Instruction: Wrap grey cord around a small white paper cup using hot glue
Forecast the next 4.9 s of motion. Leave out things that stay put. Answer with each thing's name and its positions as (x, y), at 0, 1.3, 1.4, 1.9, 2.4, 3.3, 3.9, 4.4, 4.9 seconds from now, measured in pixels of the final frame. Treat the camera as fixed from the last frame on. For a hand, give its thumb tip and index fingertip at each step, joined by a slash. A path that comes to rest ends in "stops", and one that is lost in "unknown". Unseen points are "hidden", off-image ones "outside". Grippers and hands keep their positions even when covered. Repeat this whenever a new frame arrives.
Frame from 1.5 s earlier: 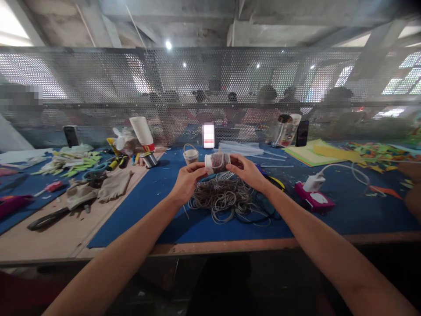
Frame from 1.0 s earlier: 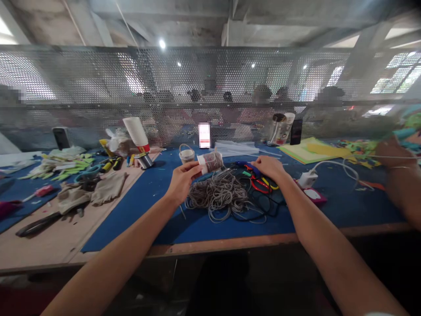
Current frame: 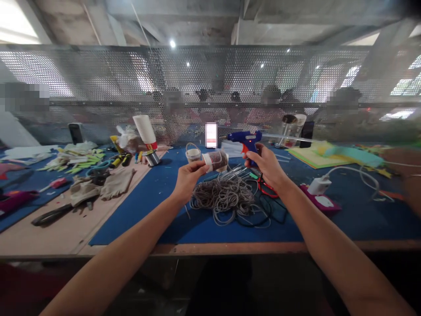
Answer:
blue hot glue gun: (247, 141) (234, 160) (233, 160) (233, 160) (234, 160) (233, 162) stops
right hand: (247, 151)/(249, 150) (228, 167)/(231, 166) stops

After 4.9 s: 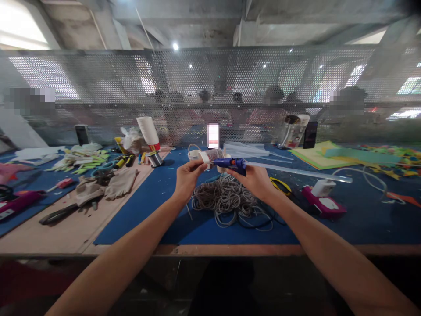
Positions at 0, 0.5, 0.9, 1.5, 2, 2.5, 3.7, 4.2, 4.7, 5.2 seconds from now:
white paper cup wrapped in grey cord: (211, 158) (212, 159) (212, 161) (214, 161) (214, 161) (215, 161) (223, 171) (227, 173) (228, 174) (230, 176)
blue hot glue gun: (234, 164) (235, 163) (237, 160) (243, 154) (247, 153) (261, 156) (249, 166) stops
left hand: (208, 165)/(207, 162) (210, 166)/(208, 163) (211, 166)/(210, 163) (210, 166)/(210, 163) (210, 166)/(210, 163) (210, 167)/(208, 163) (218, 172)/(218, 170) (221, 175)/(220, 173) (221, 177)/(222, 176) (223, 179)/(223, 178)
right hand: (230, 171)/(233, 166) (230, 169)/(234, 168) (230, 168)/(235, 168) (240, 161)/(243, 167) (247, 157)/(249, 162) (260, 158)/(262, 167) (234, 169)/(230, 168) (233, 165)/(232, 164) (236, 162)/(234, 164) (237, 162)/(236, 164)

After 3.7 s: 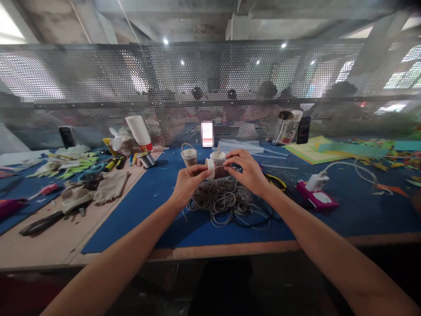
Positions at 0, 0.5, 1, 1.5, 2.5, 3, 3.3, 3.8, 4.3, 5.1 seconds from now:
white paper cup wrapped in grey cord: (217, 169) (221, 172) (222, 173) (224, 175) (225, 175) (226, 176) (226, 177) (223, 171) (217, 165) (212, 164)
left hand: (212, 172)/(212, 169) (215, 174)/(214, 172) (215, 176)/(216, 175) (217, 178)/(217, 177) (217, 178)/(217, 179) (217, 179)/(218, 180) (217, 180)/(217, 180) (215, 175)/(215, 174) (209, 170)/(210, 168) (203, 165)/(203, 166)
right hand: (228, 167)/(224, 166) (227, 163)/(226, 162) (230, 161)/(228, 162) (231, 160)/(229, 163) (231, 161)/(230, 163) (230, 162)/(229, 164) (230, 163)/(229, 164) (232, 158)/(230, 156) (225, 165)/(226, 161) (242, 152)/(242, 151)

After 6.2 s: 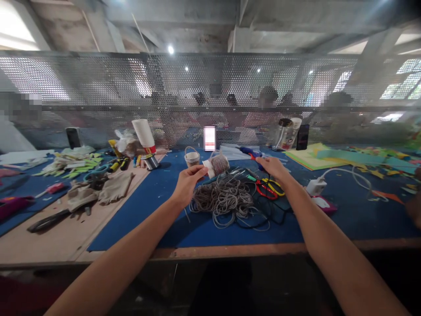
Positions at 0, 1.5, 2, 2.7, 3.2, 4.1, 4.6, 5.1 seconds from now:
white paper cup wrapped in grey cord: (216, 166) (207, 163) stops
blue hot glue gun: (253, 155) (229, 166) stops
right hand: (256, 159)/(260, 169) (224, 175)/(225, 168) (224, 174)/(225, 168) (224, 175)/(225, 168) (225, 175)/(225, 169) (225, 175)/(226, 170) (225, 175)/(226, 169) (226, 174)/(225, 165)

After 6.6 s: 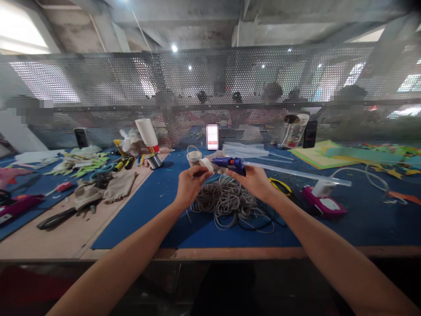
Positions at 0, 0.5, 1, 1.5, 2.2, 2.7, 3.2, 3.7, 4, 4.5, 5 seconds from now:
white paper cup wrapped in grey cord: (211, 163) (211, 162) (209, 162) (208, 161) (209, 163) (211, 163) (212, 163) (215, 166) (217, 167) (222, 172) (226, 176)
blue hot glue gun: (234, 164) (233, 164) (231, 166) (231, 167) (240, 155) (247, 154) (257, 161) (254, 168) (252, 168) hidden hidden
left hand: (212, 173)/(210, 173) (211, 171)/(208, 171) (209, 169)/(206, 169) (207, 167)/(206, 169) (206, 166)/(204, 169) (207, 166)/(204, 168) (208, 167)/(205, 168) (211, 169)/(209, 171) (214, 171)/(212, 173) (217, 176)/(216, 176) (222, 181)/(220, 180)
right hand: (229, 172)/(229, 165) (229, 173)/(229, 165) (228, 174)/(228, 168) (227, 175)/(230, 174) (237, 164)/(240, 167) (247, 158)/(249, 162) (256, 163)/(262, 172) (256, 167)/(261, 172) (256, 164)/(261, 164) (232, 173)/(226, 169) (231, 169)/(229, 169)

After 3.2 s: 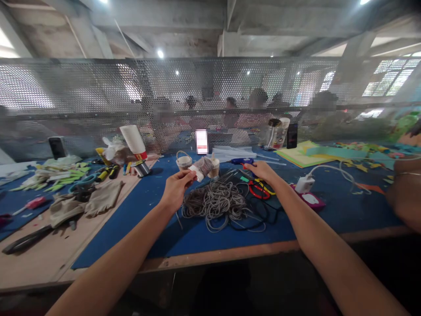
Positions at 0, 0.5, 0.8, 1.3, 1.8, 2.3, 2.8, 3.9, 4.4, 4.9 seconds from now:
white paper cup wrapped in grey cord: (201, 168) (204, 170) (207, 171) (211, 176) (215, 180) (218, 181) stops
blue hot glue gun: (245, 163) (243, 170) (241, 171) hidden hidden hidden hidden hidden hidden hidden
left hand: (197, 172)/(195, 173) (201, 174)/(198, 176) (203, 176)/(202, 178) (207, 180)/(206, 181) (211, 184)/(209, 184) (211, 186)/(210, 187) stops
right hand: (245, 165)/(250, 173) (245, 169)/(250, 173) (244, 166)/(249, 166) (221, 176)/(215, 173) (220, 173)/(218, 173) (221, 171)/(220, 171) (222, 170)/(222, 170) stops

